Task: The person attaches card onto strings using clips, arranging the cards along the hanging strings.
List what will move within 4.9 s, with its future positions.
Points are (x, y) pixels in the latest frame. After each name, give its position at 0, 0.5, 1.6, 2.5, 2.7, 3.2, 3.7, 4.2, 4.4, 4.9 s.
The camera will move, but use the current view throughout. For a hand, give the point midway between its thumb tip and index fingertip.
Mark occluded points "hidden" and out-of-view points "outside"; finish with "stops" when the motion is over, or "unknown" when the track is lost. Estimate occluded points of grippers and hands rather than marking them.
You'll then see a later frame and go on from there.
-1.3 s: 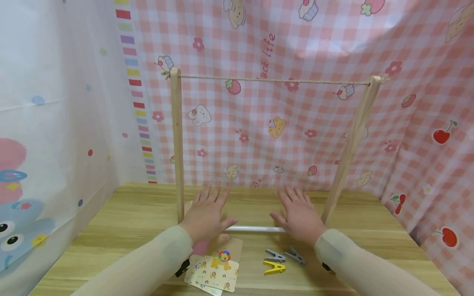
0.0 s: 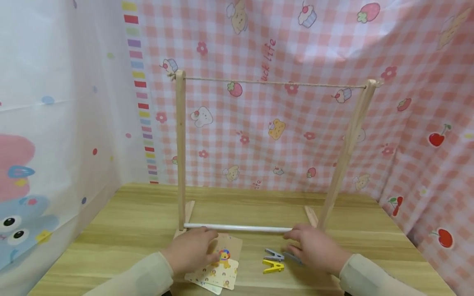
yellow clothespin: (273, 266) (273, 266) (270, 266) (271, 265) (270, 265) (267, 266) (267, 262) (269, 259) (270, 257) (275, 255)
left hand: (219, 245) (217, 249) (207, 255) (211, 251) (211, 251) (211, 251) (217, 247) stops
right hand: (281, 240) (278, 247) (270, 258) (267, 260) (265, 262) (267, 265) (268, 262) (268, 258) (268, 254) (267, 247)

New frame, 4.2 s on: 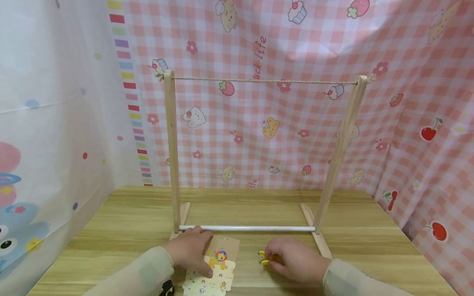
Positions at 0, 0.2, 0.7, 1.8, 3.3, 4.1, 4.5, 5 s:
tan lion card: (218, 264) (219, 266) (217, 269) (215, 263) (221, 210) (225, 183) (225, 171) (226, 152)
yellow clothespin: (265, 259) (266, 257) (271, 255) (272, 242) (264, 206) (261, 180) (258, 165) (255, 142)
pink and yellow cartoon card: (202, 289) hidden hidden hidden (209, 275) stops
left hand: (213, 249) (215, 249) (214, 251) (214, 237) (216, 196) (216, 175) (215, 163) (215, 143)
right hand: (265, 258) (265, 254) (263, 247) (266, 237) (265, 205) (263, 180) (261, 167) (259, 143)

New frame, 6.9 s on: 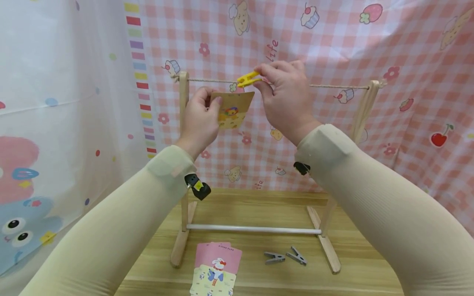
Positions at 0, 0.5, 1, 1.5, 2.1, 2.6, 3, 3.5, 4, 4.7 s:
yellow clothespin: (249, 79) (246, 85) (243, 89) (241, 92) stops
right hand: (251, 80) (248, 85) (244, 90) (243, 91) (240, 94) (239, 94) (239, 94) (238, 93) (237, 89) (238, 88)

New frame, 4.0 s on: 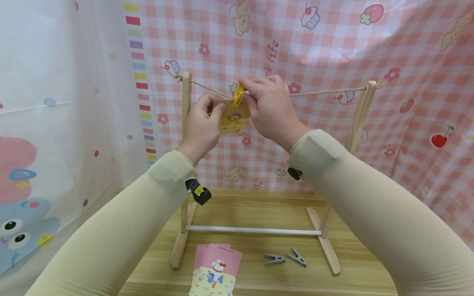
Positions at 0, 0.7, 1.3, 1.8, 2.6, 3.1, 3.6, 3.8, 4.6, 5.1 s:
yellow clothespin: (238, 95) (239, 95) (239, 90) (240, 82) stops
left hand: (223, 106) (223, 105) (223, 101) (222, 98) (216, 118) (228, 167) (232, 202) (231, 212) (223, 244) (220, 254)
right hand: (237, 89) (238, 89) (238, 87) (243, 83) (269, 121) (277, 165) (275, 195) (273, 204) (268, 232) (265, 247)

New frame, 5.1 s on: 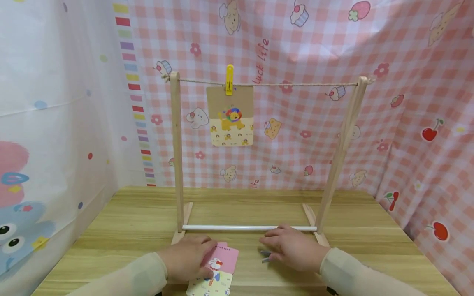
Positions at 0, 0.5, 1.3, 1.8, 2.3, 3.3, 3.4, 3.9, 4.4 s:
pink and yellow cartoon card: (215, 272) (215, 273) (214, 274) (215, 274) (215, 272) (217, 263) (218, 263) (218, 258) (220, 255)
gray clothespin: (267, 256) (267, 256) (268, 256) (268, 256) (269, 255) (272, 246) (273, 245) (276, 240) (276, 237)
left hand: (216, 253) (217, 253) (217, 254) (217, 255) (217, 255) (218, 242) (219, 241) (218, 231) (219, 225)
right hand: (261, 244) (262, 248) (262, 252) (262, 255) (263, 253) (265, 244) (264, 242) (269, 237) (273, 232)

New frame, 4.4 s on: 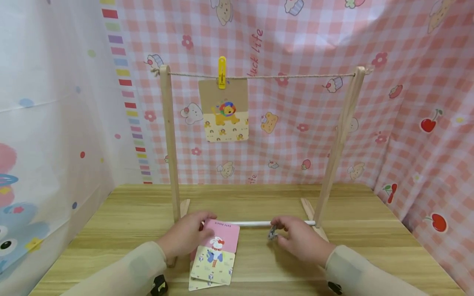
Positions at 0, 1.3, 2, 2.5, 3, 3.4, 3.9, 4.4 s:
pink and yellow cartoon card: (216, 252) (228, 222) (237, 200) (243, 185) (246, 173) (253, 162) (260, 146) (264, 135)
gray clothespin: (273, 234) (272, 211) (278, 190) (283, 178) (287, 166) (293, 152) (299, 138) (302, 126)
left hand: (216, 222) (223, 205) (229, 188) (233, 176) (237, 166) (243, 155) (249, 140) (253, 127)
right hand: (271, 228) (275, 208) (283, 189) (287, 179) (292, 167) (299, 153) (305, 139) (307, 127)

